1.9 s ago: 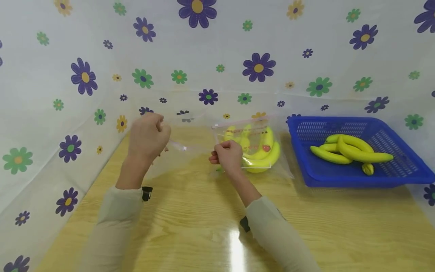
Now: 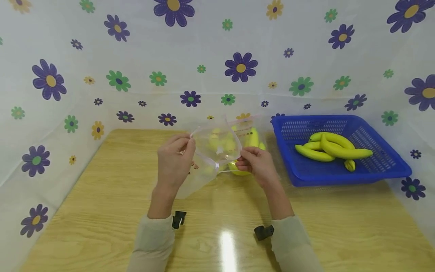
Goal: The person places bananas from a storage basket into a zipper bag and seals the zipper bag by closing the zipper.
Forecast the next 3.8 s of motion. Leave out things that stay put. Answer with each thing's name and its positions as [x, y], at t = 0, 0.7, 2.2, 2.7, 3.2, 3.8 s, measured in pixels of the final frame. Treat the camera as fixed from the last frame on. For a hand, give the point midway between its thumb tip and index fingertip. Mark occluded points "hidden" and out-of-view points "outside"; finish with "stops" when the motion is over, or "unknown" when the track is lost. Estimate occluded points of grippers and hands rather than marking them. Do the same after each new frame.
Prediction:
clear zipper bag: [205, 156] [202, 159] [196, 159] stops
single yellow banana: [343, 153] [343, 153] [339, 150] [331, 147] [337, 117] [311, 113]
right hand: [233, 149] [242, 149] [323, 151] [323, 148] [314, 124] [303, 111]

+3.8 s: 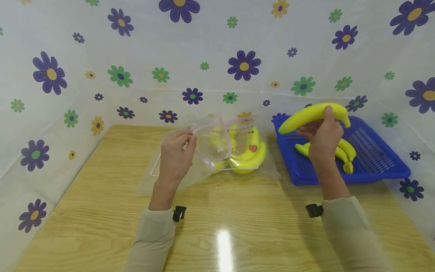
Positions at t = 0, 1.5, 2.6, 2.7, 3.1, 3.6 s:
single yellow banana: [315, 113] [238, 143] [203, 156] stops
right hand: [306, 111] [246, 141] [230, 145] [231, 145] [239, 143] [247, 138]

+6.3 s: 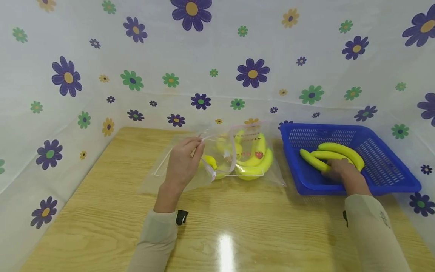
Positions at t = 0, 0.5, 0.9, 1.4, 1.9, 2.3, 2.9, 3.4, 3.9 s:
single yellow banana: [315, 162] [315, 154] [320, 149] [326, 138] [332, 139] [328, 136] [320, 131] [297, 129] [263, 138]
right hand: [313, 167] [310, 156] [311, 155] [317, 147] [314, 150] [316, 146] [307, 143] [288, 142] [261, 151]

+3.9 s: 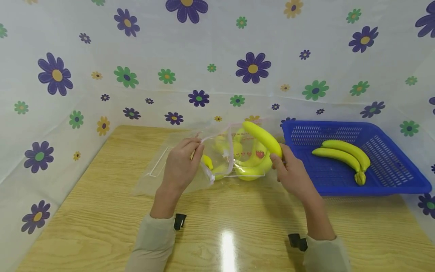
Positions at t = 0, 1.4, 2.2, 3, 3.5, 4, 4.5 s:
single yellow banana: [207, 161] [162, 177] stops
single yellow banana: [264, 138] [226, 156] [220, 150] [218, 155] stops
right hand: [262, 150] [232, 172] [224, 167] [231, 166] [240, 162] [242, 162] [235, 167]

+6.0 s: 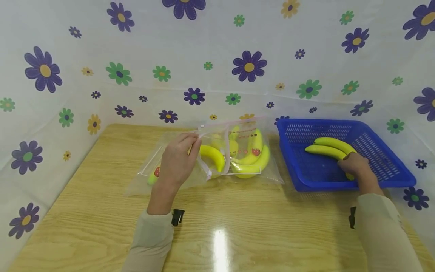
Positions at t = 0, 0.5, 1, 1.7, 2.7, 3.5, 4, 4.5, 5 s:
single yellow banana: [213, 154] [214, 154] [213, 154] [212, 155] [213, 154] [214, 157] [213, 156] [215, 160] [216, 164]
bunch of two yellow bananas: hidden hidden hidden [328, 141] [323, 132] [295, 132] [263, 139] [235, 145] [220, 145]

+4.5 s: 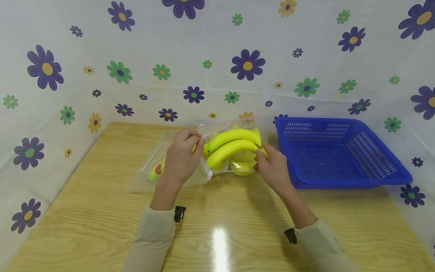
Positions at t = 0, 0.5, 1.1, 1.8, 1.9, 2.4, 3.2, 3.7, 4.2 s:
clear zipper bag: [197, 165] [196, 164] [196, 163] [196, 163] [196, 162] [196, 163] [200, 154] [202, 155] [203, 134]
single yellow banana: [214, 158] [215, 162] [214, 159] [211, 157] [211, 157] [211, 158] [207, 147] hidden hidden
bunch of two yellow bananas: [233, 143] [219, 143] [210, 144] [208, 142] [208, 142] [208, 142] [201, 132] [203, 134] [194, 128]
left hand: [198, 141] [198, 141] [196, 140] [196, 140] [196, 140] [196, 140] [188, 136] [197, 138] [209, 141]
right hand: [250, 144] [231, 142] [221, 151] [221, 157] [221, 161] [217, 163] [220, 140] [219, 138] [212, 121]

